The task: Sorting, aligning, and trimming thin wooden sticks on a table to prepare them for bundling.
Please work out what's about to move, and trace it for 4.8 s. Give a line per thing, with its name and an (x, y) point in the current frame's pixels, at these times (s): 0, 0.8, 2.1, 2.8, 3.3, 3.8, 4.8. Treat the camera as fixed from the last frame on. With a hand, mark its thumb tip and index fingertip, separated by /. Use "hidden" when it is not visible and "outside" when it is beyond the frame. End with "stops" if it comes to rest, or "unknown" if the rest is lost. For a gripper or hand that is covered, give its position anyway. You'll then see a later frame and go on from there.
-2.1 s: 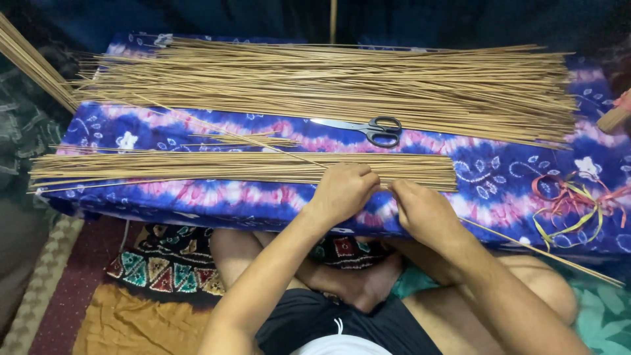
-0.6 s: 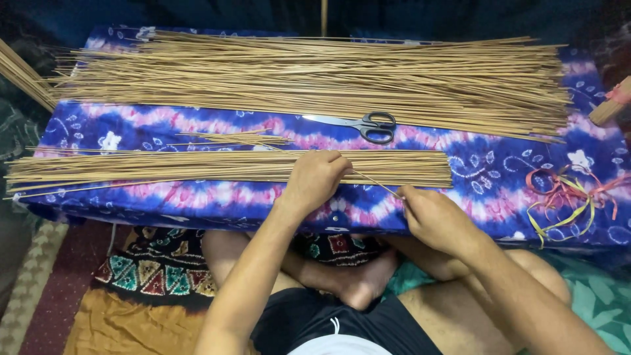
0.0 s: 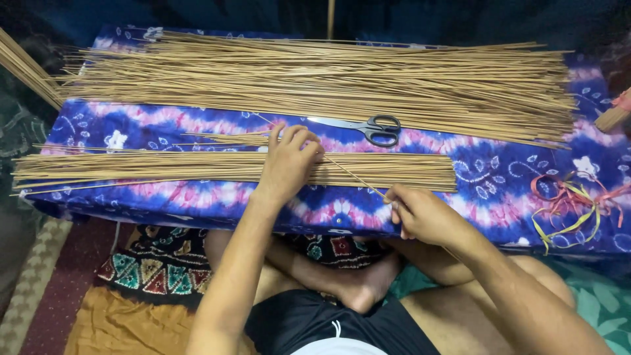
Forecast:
black-handled scissors: (364, 127) (364, 127) (364, 127) (364, 127) (365, 133) (367, 139) (335, 158)
thin wooden stick: (392, 203) (387, 217) (372, 221) (363, 235) stops
left hand: (322, 154)/(319, 153) (338, 158)/(343, 149) (315, 154)/(323, 143) (306, 164)/(312, 155) (310, 168)/(316, 159) stops
right hand: (397, 205)/(388, 207) (389, 217)/(379, 218) (372, 221)/(364, 221) (375, 183)/(373, 176) (384, 147)/(388, 134) (366, 159)/(401, 145) (344, 174)/(371, 161)

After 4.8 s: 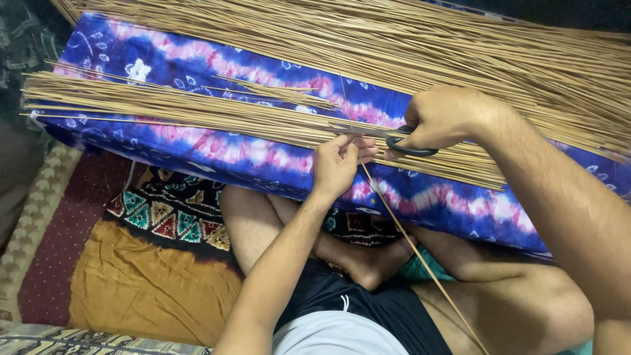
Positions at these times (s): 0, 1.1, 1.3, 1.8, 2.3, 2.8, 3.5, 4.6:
black-handled scissors: (388, 135) (417, 111) (409, 110) (414, 108) stops
thin wooden stick: (400, 226) (408, 240) (416, 232) (428, 171) (454, 187) (424, 165) (362, 140) (297, 119)
left hand: (355, 143)/(364, 133) (350, 141)/(360, 132) (353, 131)/(361, 120) (286, 79)/(291, 69) (395, 156)/(390, 153) (358, 146)/(359, 143) (361, 136)/(359, 135) (373, 128)/(371, 128)
right hand: (397, 154)/(427, 145) (438, 126)/(439, 110) (421, 119)/(423, 119) (415, 164)/(405, 178) (404, 163)/(405, 180) (440, 171)/(434, 176) (468, 168)/(465, 172) (512, 162)/(520, 157)

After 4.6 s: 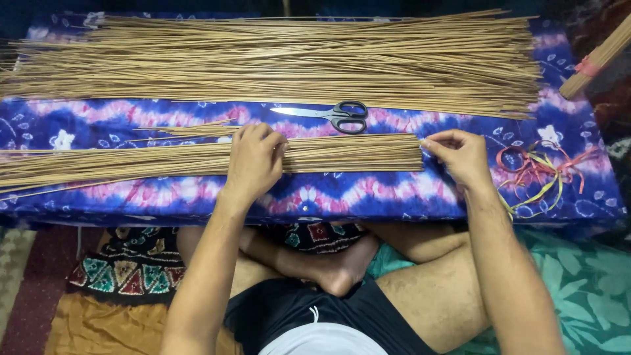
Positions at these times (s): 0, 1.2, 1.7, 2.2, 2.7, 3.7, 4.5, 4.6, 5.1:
left hand: (285, 146)/(284, 146) (281, 154)/(279, 135) (287, 159)/(284, 137) (216, 142)/(209, 125) (172, 108)/(173, 111) (180, 106)/(182, 100) (186, 131)/(186, 116) (190, 135)/(192, 124) (187, 148)/(195, 134)
right hand: (425, 145)/(432, 139) (426, 141)/(425, 132) (394, 165)/(418, 133) (326, 145)/(327, 124) (247, 118)/(250, 115) (245, 116)/(244, 112) (249, 113)/(248, 112) (249, 113)/(249, 112) (254, 116)/(252, 108)

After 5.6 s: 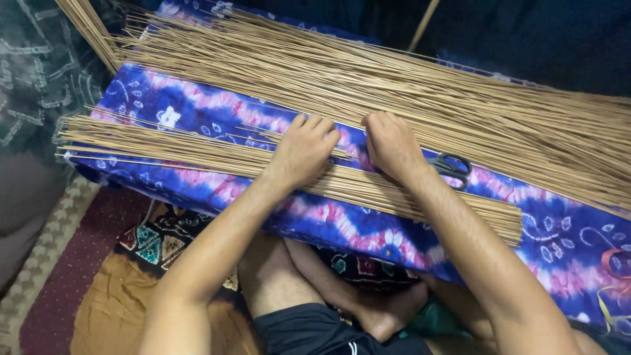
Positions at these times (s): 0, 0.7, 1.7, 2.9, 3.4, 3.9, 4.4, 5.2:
thin wooden stick: (350, 126) (402, 170) (302, 165) (306, 164) (309, 162) (294, 157) (291, 158) hidden
left hand: (326, 148)/(333, 138) (349, 156)/(349, 157) (422, 200)/(415, 199) (404, 192)/(401, 191) (404, 191)/(403, 190) (398, 193)/(397, 191) (398, 193)/(394, 193) (382, 160)/(385, 155)
right hand: (369, 133)/(366, 126) (492, 195)/(492, 192) (469, 220)/(467, 215) (514, 222)/(512, 216) (520, 227)/(520, 221) (521, 226)/(521, 221) (519, 226)/(518, 219) (495, 207)/(501, 203)

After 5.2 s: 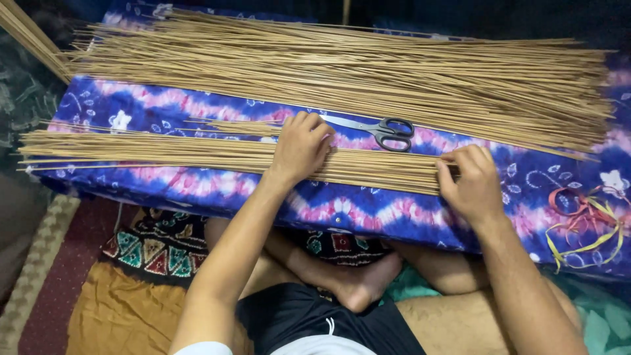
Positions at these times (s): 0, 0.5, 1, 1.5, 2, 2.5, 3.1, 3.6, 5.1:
thin wooden stick: hidden hidden hidden hidden (369, 97) (333, 136) (274, 144) (191, 133) (211, 144)
thin wooden stick: hidden hidden hidden hidden (403, 104) (394, 133) stops
left hand: (329, 139)/(330, 134) (339, 113)/(339, 109) (355, 103)/(352, 104) (351, 105)/(355, 100) (356, 95)/(359, 91) (333, 136)/(340, 138) (377, 162)/(382, 168) (356, 156)/(362, 160) (357, 160)/(358, 159)
right hand: (438, 165)/(442, 161) (390, 145)/(402, 120) (392, 143)/(398, 120) (393, 145)/(399, 121) (398, 128)/(411, 109) (409, 150)/(413, 148) (402, 171)/(401, 166) (426, 173)/(422, 167) (447, 175)/(441, 164)

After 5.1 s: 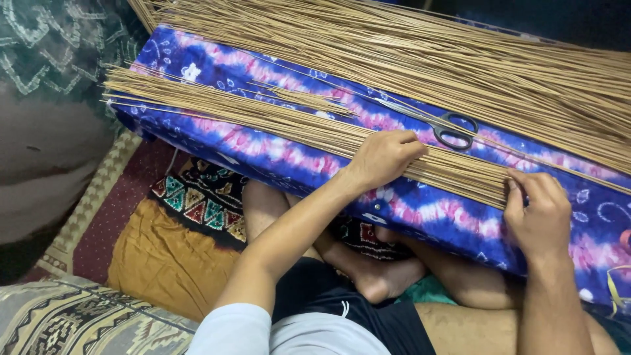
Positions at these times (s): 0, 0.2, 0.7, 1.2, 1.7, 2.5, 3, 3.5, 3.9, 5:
thin wooden stick: (281, 108) (287, 106) (310, 96) (307, 91) (309, 92) (321, 121) (305, 122) (309, 113) (293, 105) (360, 133)
left hand: (420, 152)/(422, 151) (423, 151)/(429, 146) (422, 143)/(420, 140) (410, 147)/(420, 137) (420, 146)/(428, 140) (437, 154)/(435, 153) (437, 153)/(439, 157) (437, 154)/(437, 157) (441, 169)/(441, 168) (448, 171)/(437, 171)
right hand: (515, 186)/(511, 173) (525, 181)/(525, 172) (528, 177)/(527, 170) (525, 179)/(524, 172) (528, 177)/(526, 171) (552, 184)/(577, 170) (555, 188)/(581, 171) (556, 194)/(580, 174) (530, 190)/(545, 163) (466, 196)/(459, 184)

